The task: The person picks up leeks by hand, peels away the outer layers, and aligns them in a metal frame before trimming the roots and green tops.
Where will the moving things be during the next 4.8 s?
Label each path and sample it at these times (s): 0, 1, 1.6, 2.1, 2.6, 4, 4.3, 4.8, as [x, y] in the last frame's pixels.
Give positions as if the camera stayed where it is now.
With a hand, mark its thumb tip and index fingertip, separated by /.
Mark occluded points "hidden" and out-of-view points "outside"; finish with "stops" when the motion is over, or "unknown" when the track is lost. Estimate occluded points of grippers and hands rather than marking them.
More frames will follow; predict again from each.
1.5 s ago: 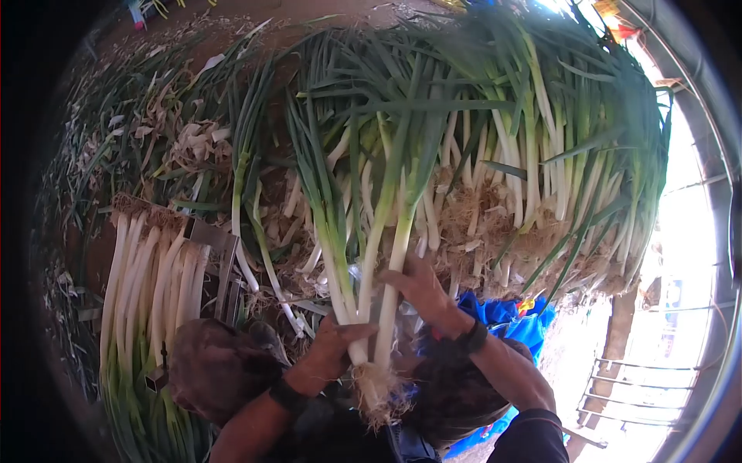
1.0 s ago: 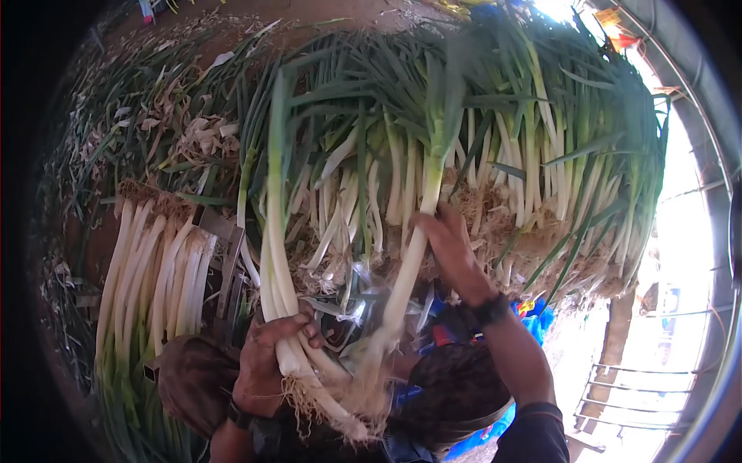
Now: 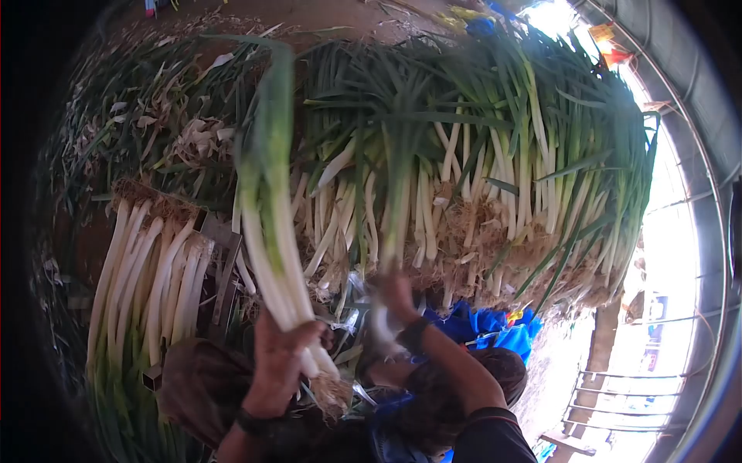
bunch of leeks: [274, 243] [323, 236] [337, 295] [326, 392] outside outside outside outside
pair of leeks: hidden [447, 145] [403, 252] [458, 359] [448, 392] hidden hidden hidden
left hand: [314, 325]/[300, 295] [357, 329]/[344, 314] [374, 367]/[366, 349] [348, 440]/[346, 416] outside outside outside outside
right hand: [378, 277]/[383, 272] [441, 201]/[451, 196] [382, 374]/[385, 358] [432, 416]/[432, 395] outside outside outside unknown

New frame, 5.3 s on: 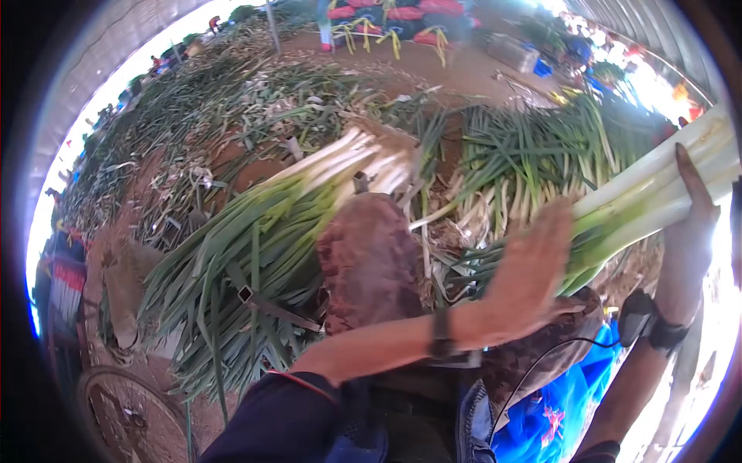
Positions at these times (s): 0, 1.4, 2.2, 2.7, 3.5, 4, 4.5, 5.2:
bunch of leeks: [614, 214] [198, 219] [305, 194] [324, 186] stops
small bunch of leeks: hidden hidden hidden hidden [523, 196] [443, 191] [450, 189] [516, 151]
left hand: [569, 290]/[562, 209] [162, 262]/[162, 218] [323, 192]/[320, 167] [321, 213]/[317, 175] [329, 205]/[321, 172] stops
right hand: [675, 166]/[675, 133] [232, 294]/[248, 279] [409, 173]/[411, 167] [357, 168]/[361, 153] [515, 245]/[519, 247] [418, 218]/[428, 223] [436, 231]/[436, 220] [509, 173]/[510, 171]

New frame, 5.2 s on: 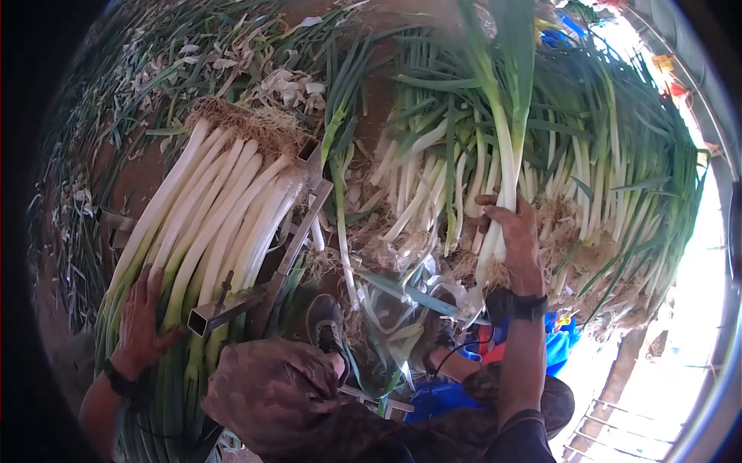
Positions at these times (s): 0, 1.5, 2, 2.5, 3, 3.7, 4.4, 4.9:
small bunch of leeks: [508, 162] [407, 154] [435, 189] [567, 325] [452, 435] outside [518, 431] [561, 407]
left hand: [184, 330]/[155, 269] [178, 324]/[156, 268] [179, 328]/[155, 268] [172, 348]/[147, 287] outside outside [516, 437]/[536, 425] [535, 422]/[557, 404]
right hand: [490, 210]/[490, 196] [391, 191]/[389, 188] [429, 253]/[416, 247] [586, 371]/[564, 344] outside/[450, 461] outside outside unknown

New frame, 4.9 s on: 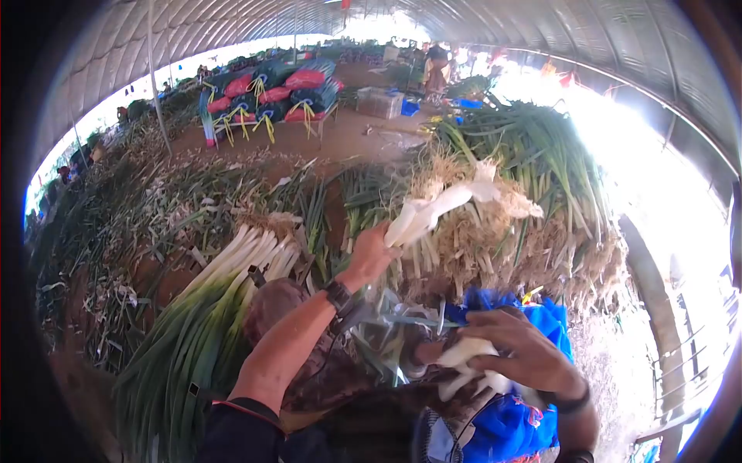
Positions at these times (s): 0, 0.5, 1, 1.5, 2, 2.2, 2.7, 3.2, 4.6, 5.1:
small bunch of leeks: [400, 231] [410, 261] [405, 241] [418, 262] [411, 210] [438, 188] [436, 237] [465, 250] [445, 252] [458, 247]
left hand: [401, 251]/[397, 231] [411, 273]/[411, 258] [407, 248]/[401, 235] [413, 269]/[410, 260] [413, 232]/[410, 209] [439, 219]/[431, 182] [428, 282]/[431, 243] [385, 229]/[387, 211] [434, 276]/[454, 255] [448, 283]/[457, 268]
right hand: [497, 356]/[486, 323] [510, 283]/[505, 300] [471, 377]/[481, 336] [466, 267]/[476, 267] [484, 340]/[491, 283] [439, 226]/[495, 171] [435, 190]/[442, 168] [485, 182]/[477, 154] [488, 168]/[461, 149] [483, 169]/[457, 150]

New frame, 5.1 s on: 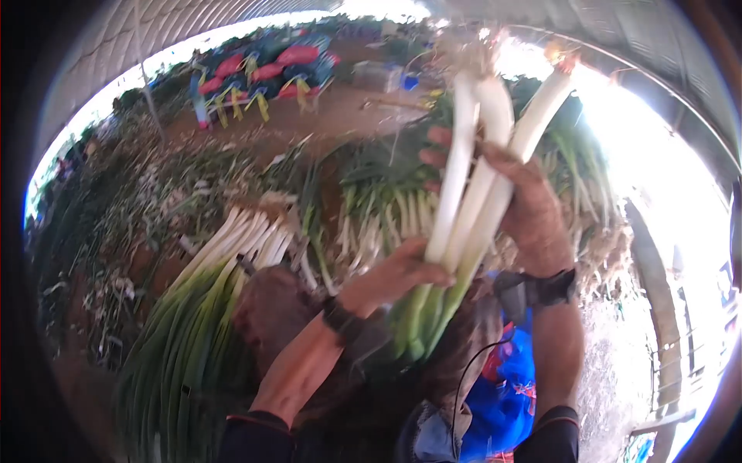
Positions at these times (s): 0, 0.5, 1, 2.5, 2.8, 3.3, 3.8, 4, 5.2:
small bunch of leeks: [461, 237] [455, 275] hidden [193, 308] [210, 291] [236, 265] [247, 271] [243, 274] [256, 271]
left hand: [449, 276]/[460, 258] [460, 308]/[465, 290] unknown
right hand: [495, 147]/[462, 123] [619, 163]/[531, 89] unknown

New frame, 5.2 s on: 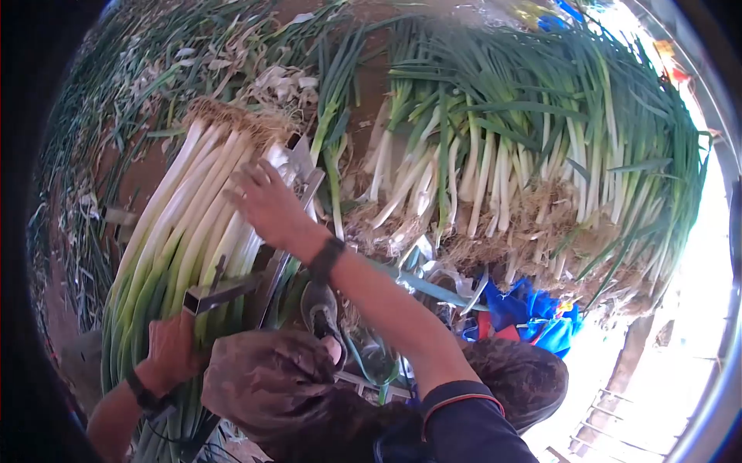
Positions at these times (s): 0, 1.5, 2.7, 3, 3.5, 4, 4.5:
handful of unpeeled leeks: hidden [449, 163] [454, 156] [478, 147] [448, 158] [433, 131] [385, 141]
left hand: [212, 350]/[190, 310] [210, 358]/[193, 308] [204, 353]/[193, 298] [203, 354]/[188, 298] stops
right hand: [259, 209]/[246, 201] [455, 213]/[441, 208] [446, 199]/[449, 189] [487, 199]/[477, 193] [443, 215]/[440, 209] [403, 196]/[412, 187] [374, 181]/[396, 170]

